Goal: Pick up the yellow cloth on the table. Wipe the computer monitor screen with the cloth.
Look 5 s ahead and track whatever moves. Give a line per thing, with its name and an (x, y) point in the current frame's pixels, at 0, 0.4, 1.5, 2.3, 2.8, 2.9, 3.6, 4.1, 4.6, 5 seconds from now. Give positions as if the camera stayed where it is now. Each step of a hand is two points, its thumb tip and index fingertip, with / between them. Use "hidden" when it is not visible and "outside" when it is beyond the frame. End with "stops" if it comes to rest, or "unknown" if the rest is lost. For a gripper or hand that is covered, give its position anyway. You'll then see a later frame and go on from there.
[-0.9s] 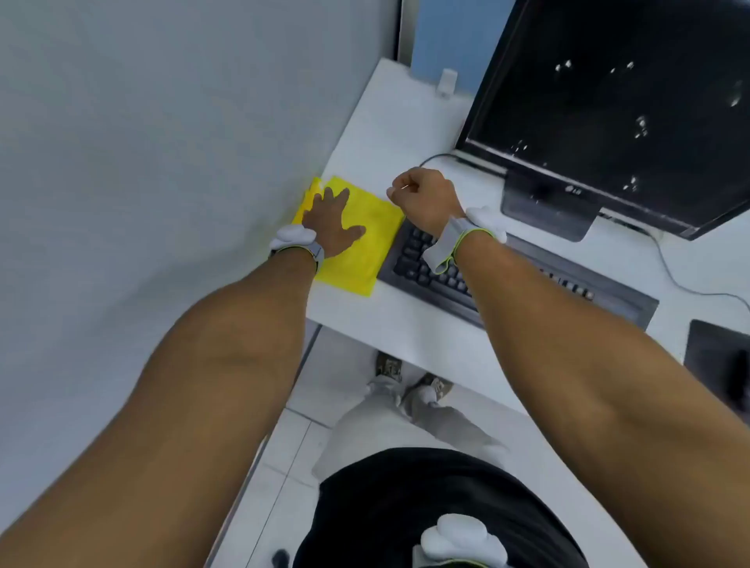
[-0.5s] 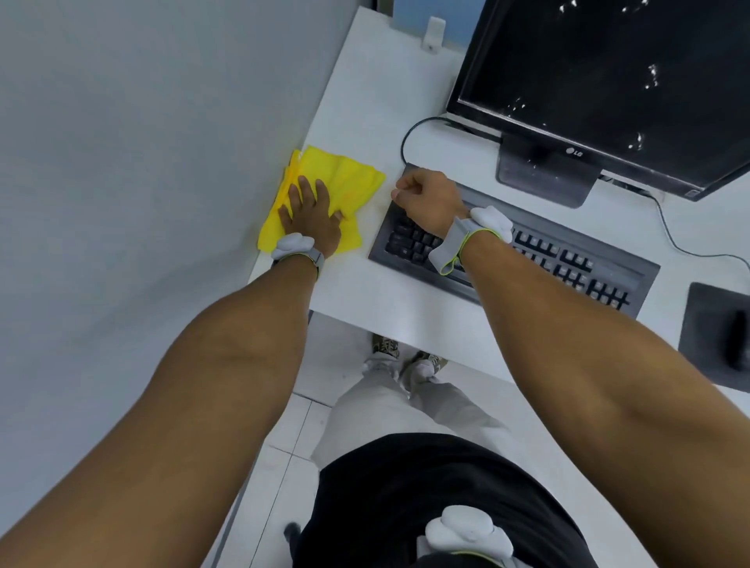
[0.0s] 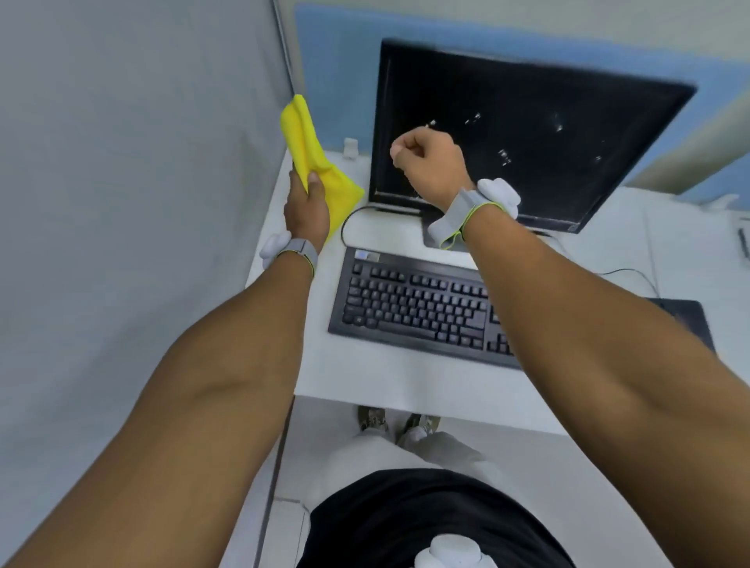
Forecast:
yellow cloth: (316, 170) (406, 81) (575, 152) (445, 172) (547, 206) (508, 207) (458, 213) (539, 231) (407, 196) (381, 200)
left hand: (312, 173)/(296, 164) (402, 87)/(375, 50) (615, 192)/(614, 154) (480, 183)/(450, 157) (560, 243)/(563, 210) (523, 240)/(527, 209) (511, 222)/(472, 204) (549, 268)/(543, 238) (427, 215)/(405, 201) (421, 206)/(395, 205)
right hand: (403, 148)/(399, 152) (573, 35)/(568, 30) (617, 76)/(613, 87) (631, 70)/(629, 81) (626, 72)/(623, 85) (629, 73)/(626, 83) (640, 69)/(640, 83) stops

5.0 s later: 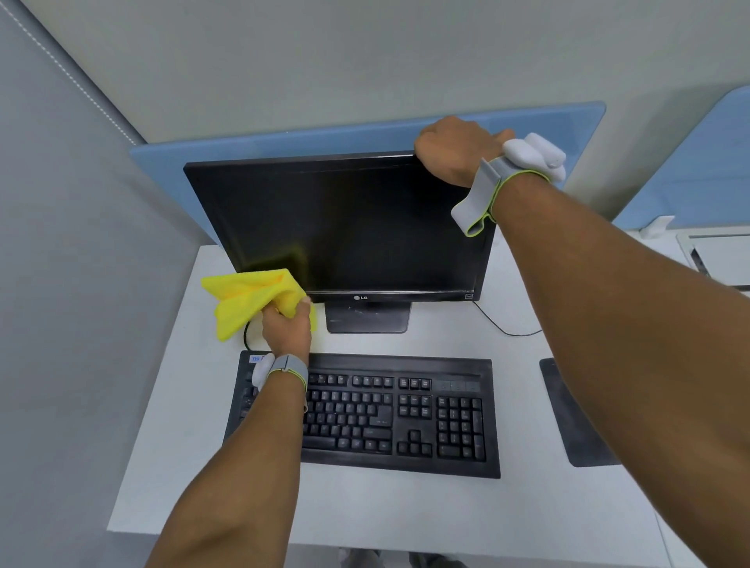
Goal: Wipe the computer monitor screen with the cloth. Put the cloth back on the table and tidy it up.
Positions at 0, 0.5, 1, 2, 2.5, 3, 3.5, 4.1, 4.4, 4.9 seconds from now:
yellow cloth: (258, 300) (300, 314) (383, 320) (422, 328) (313, 320) (295, 310) (170, 381) (180, 409) (186, 408) (189, 418)
left hand: (303, 298)/(282, 299) (318, 329)/(319, 336) (403, 340)/(406, 328) (398, 344)/(421, 325) (309, 323)/(322, 309) (269, 301)/(282, 295) (139, 353)/(157, 348) (187, 408)/(177, 356) (194, 432)/(188, 397) (204, 426)/(178, 374)
right hand: (442, 140)/(443, 157) (434, 144)/(438, 158) (434, 139)/(437, 156) (436, 140)/(439, 160) (436, 140)/(441, 163) (283, 175)/(296, 170) (184, 353)/(191, 336) (195, 408)/(194, 366) (201, 417)/(205, 359) (198, 441)/(193, 373)

